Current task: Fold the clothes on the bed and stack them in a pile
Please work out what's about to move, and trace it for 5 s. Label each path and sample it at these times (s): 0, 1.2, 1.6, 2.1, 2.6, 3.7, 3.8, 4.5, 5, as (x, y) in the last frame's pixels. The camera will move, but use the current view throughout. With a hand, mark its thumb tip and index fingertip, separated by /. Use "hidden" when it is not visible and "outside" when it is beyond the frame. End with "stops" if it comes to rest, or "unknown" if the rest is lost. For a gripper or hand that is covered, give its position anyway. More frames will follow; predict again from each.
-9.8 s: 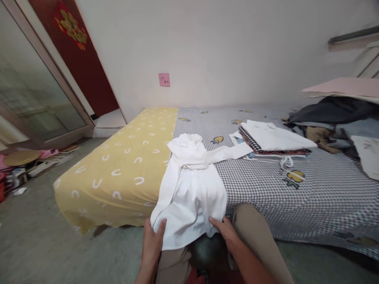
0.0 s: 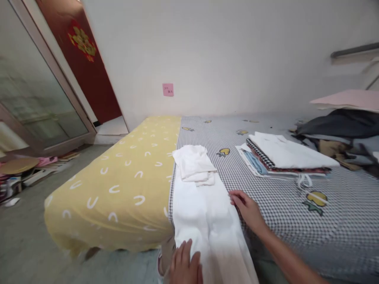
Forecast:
white long-sleeved shirt: (203, 205) (206, 208) (201, 184) (198, 183) (201, 183) (198, 184) stops
left hand: (194, 262)/(199, 256) (197, 262)/(207, 261) (189, 178)/(182, 177) (182, 180)/(180, 180) (180, 185)/(179, 182) (181, 185)/(180, 182) (181, 185)/(179, 181) (182, 178)/(177, 175) (178, 186)/(175, 180)
right hand: (232, 195)/(229, 192) (234, 250)/(228, 254) (217, 181)/(212, 177) (213, 172)/(212, 171) (223, 176)/(221, 175) (211, 174)/(213, 177) (208, 175)/(213, 182) (190, 185)/(185, 178) (188, 184)/(184, 177)

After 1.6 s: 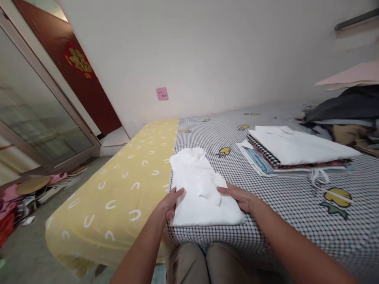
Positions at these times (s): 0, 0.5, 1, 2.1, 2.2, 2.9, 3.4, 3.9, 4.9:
left hand: (186, 187)/(180, 185) (180, 190)/(178, 189) (179, 194)/(177, 191) (179, 195)/(177, 191) (177, 196)/(176, 191) (179, 187)/(176, 183) (175, 196)/(173, 190) (179, 222)/(183, 204) (183, 210)/(186, 204)
right hand: (216, 189)/(212, 183) (211, 178)/(211, 176) (223, 180)/(221, 179) (209, 179)/(212, 183) (207, 182)/(213, 188) (188, 194)/(184, 186) (186, 193)/(182, 185) (224, 211)/(213, 191) (226, 204)/(216, 199)

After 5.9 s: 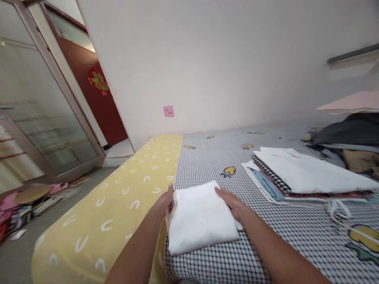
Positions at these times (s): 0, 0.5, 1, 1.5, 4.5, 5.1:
white long-sleeved shirt: (200, 215) (202, 218) (203, 218) (199, 217) (231, 213) (236, 224)
right hand: (214, 189)/(212, 189) (217, 197)/(215, 180) (187, 221)/(185, 210) (192, 219)/(187, 205) (237, 227)/(233, 210) unknown

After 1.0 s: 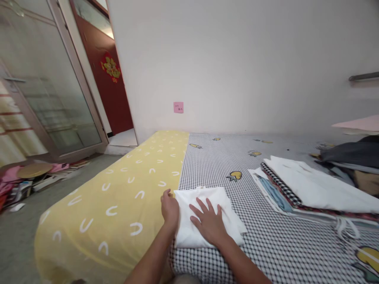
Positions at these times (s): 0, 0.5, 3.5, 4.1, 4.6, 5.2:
white long-sleeved shirt: (206, 216) (202, 215) (235, 216) (239, 226) stops
left hand: (177, 196)/(175, 185) (195, 214)/(193, 202) unknown
right hand: (192, 217)/(190, 206) (198, 215)/(193, 201) (245, 230)/(239, 213) unknown

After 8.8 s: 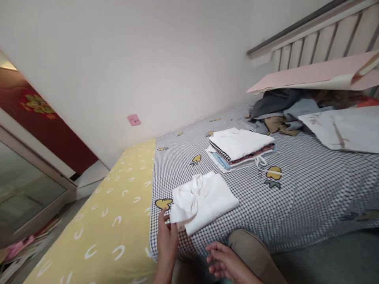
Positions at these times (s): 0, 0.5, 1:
left hand: (173, 221)/(167, 210) (179, 237)/(177, 222) (184, 225)/(192, 215)
right hand: (208, 249)/(207, 251) (208, 248)/(208, 249) (218, 233)/(213, 226)

